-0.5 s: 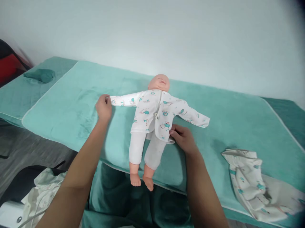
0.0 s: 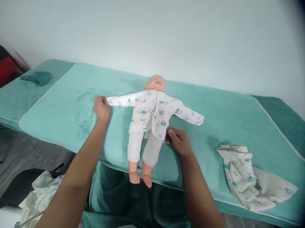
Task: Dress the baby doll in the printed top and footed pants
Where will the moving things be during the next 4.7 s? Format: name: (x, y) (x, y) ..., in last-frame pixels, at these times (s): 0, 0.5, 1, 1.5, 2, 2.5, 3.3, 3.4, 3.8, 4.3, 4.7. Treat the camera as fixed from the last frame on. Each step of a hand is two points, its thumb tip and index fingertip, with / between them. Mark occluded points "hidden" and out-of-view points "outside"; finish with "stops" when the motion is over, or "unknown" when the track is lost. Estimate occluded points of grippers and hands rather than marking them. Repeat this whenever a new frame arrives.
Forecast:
baby doll: (149, 121) (149, 120) (150, 107) (156, 111) stops
printed baby top: (152, 113) (152, 111) (152, 100) (154, 101) (155, 102) (157, 104) (156, 99) stops
printed baby pants: (248, 179) (248, 179) (248, 179) (248, 179) (248, 179) (248, 179) (248, 179) (248, 179) (271, 187) (202, 196) (165, 188)
left hand: (103, 100)/(106, 99) (136, 111)/(139, 109) (136, 103)/(136, 99) (134, 105)/(132, 103) (127, 117)/(126, 111) (133, 124)/(132, 117) (132, 130)/(133, 125) (136, 138)/(135, 130) (150, 160)/(154, 151) (152, 151)/(154, 137) (141, 151)/(140, 144)
right hand: (168, 129)/(167, 139) (167, 120)/(165, 114) (166, 113)/(167, 108) (174, 116)/(175, 112) (171, 126)/(173, 119) (165, 129)/(169, 120) (224, 175)/(238, 167) (231, 175)/(250, 166) (221, 148)/(219, 140) (182, 152)/(177, 143) (151, 140)/(152, 129)

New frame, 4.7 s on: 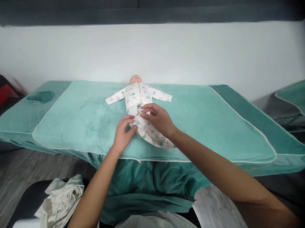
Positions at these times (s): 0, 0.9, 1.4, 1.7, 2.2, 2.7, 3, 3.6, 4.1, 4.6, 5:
printed baby pants: (151, 132) (139, 131) (143, 135) (140, 136) (143, 142) (146, 138) (149, 137) (148, 121) (145, 120) (143, 113) (139, 112)
left hand: (137, 125)/(135, 122) (132, 105)/(129, 110) (144, 119)/(143, 118) (139, 115)/(141, 117) (142, 130)/(142, 127) (146, 124)/(144, 125) (153, 123)/(150, 123) (150, 102)/(148, 102) (144, 101)/(143, 99) (139, 100)/(136, 104) (134, 101)/(133, 104)
right hand: (140, 115)/(141, 110) (147, 118)/(147, 120) (144, 116)/(139, 121) (141, 125)/(138, 129) (148, 141)/(143, 143) (154, 128)/(152, 129) (155, 123)/(151, 122) (157, 107)/(155, 109) (154, 106)/(154, 105) (140, 102)/(142, 103) (138, 112)/(139, 111)

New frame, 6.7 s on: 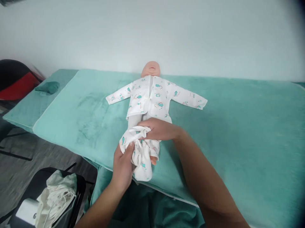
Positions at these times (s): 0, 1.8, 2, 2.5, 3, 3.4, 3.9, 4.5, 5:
printed baby pants: (141, 150) (138, 153) (139, 154) (141, 152) (138, 147) (138, 139) (138, 141) (138, 141) (137, 137)
left hand: (134, 142)/(135, 136) (129, 150)/(132, 140) (128, 157)/(130, 141) (129, 152)/(122, 146) (122, 127)/(120, 124) (125, 118)/(122, 115) (127, 139)/(126, 145) (125, 129)/(123, 132) (122, 125)/(120, 125)

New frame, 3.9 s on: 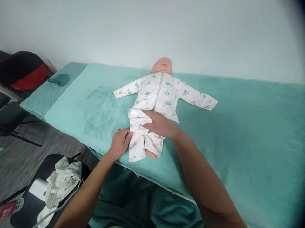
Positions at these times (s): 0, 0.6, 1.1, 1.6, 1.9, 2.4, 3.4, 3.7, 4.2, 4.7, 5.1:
printed baby top: (159, 95) (159, 95) (159, 95) (159, 95) (157, 90) (158, 91) (173, 91) (180, 99) (175, 92) stops
left hand: (132, 133)/(130, 138) (130, 123)/(128, 126) (127, 119)/(125, 119) (120, 110)/(123, 118) (123, 110)/(125, 118) (125, 111)/(126, 119) (121, 95)/(119, 99) (132, 109)/(131, 108) (135, 121)/(135, 118) (134, 120)/(135, 118) (134, 124)/(133, 123)
right hand: (144, 124)/(140, 120) (143, 128)/(139, 125) (145, 124)/(142, 122) (146, 113)/(146, 114) (155, 105)/(157, 103) (152, 110)/(157, 103) (179, 93)/(182, 101) (215, 107)/(219, 113) (166, 129)/(165, 126) stops

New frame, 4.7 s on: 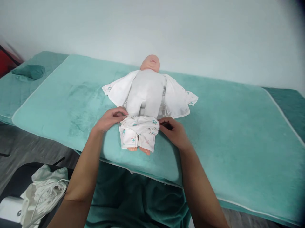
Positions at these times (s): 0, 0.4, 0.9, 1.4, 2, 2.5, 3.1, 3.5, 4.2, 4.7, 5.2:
printed baby pants: (139, 132) (139, 132) (139, 132) (142, 118) (144, 119) (145, 117) (145, 115) (146, 115) (143, 118) (142, 120) (142, 117)
left hand: (127, 118)/(127, 116) (127, 122)/(126, 121) (126, 118)/(124, 116) (128, 91)/(126, 92) (132, 99)/(132, 97) (132, 104)/(134, 97) (133, 99)/(131, 96) (135, 92)/(130, 95) (133, 93)/(130, 91) (130, 93)/(128, 93) unknown
right hand: (158, 125)/(158, 124) (158, 124)/(159, 123) (156, 127)/(158, 127) (164, 100)/(166, 101) (158, 105)/(161, 101) (159, 103)/(162, 100) (159, 99)/(163, 101) (160, 95)/(165, 97) (163, 94)/(163, 94) (159, 96)/(165, 98) (160, 86)/(164, 92)

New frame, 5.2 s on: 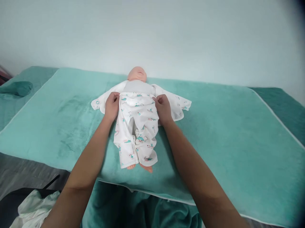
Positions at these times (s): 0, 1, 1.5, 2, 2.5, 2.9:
printed baby top: (162, 92) (162, 92) (162, 92) (162, 92) (156, 96) (156, 96)
printed baby pants: (137, 128) (137, 121) (138, 122) (136, 120) (138, 120) (141, 120)
right hand: (152, 96)/(157, 101) (150, 91)/(150, 91) (151, 86)/(153, 88) (155, 94)/(152, 94) (150, 103)/(151, 102) (148, 103)/(149, 104)

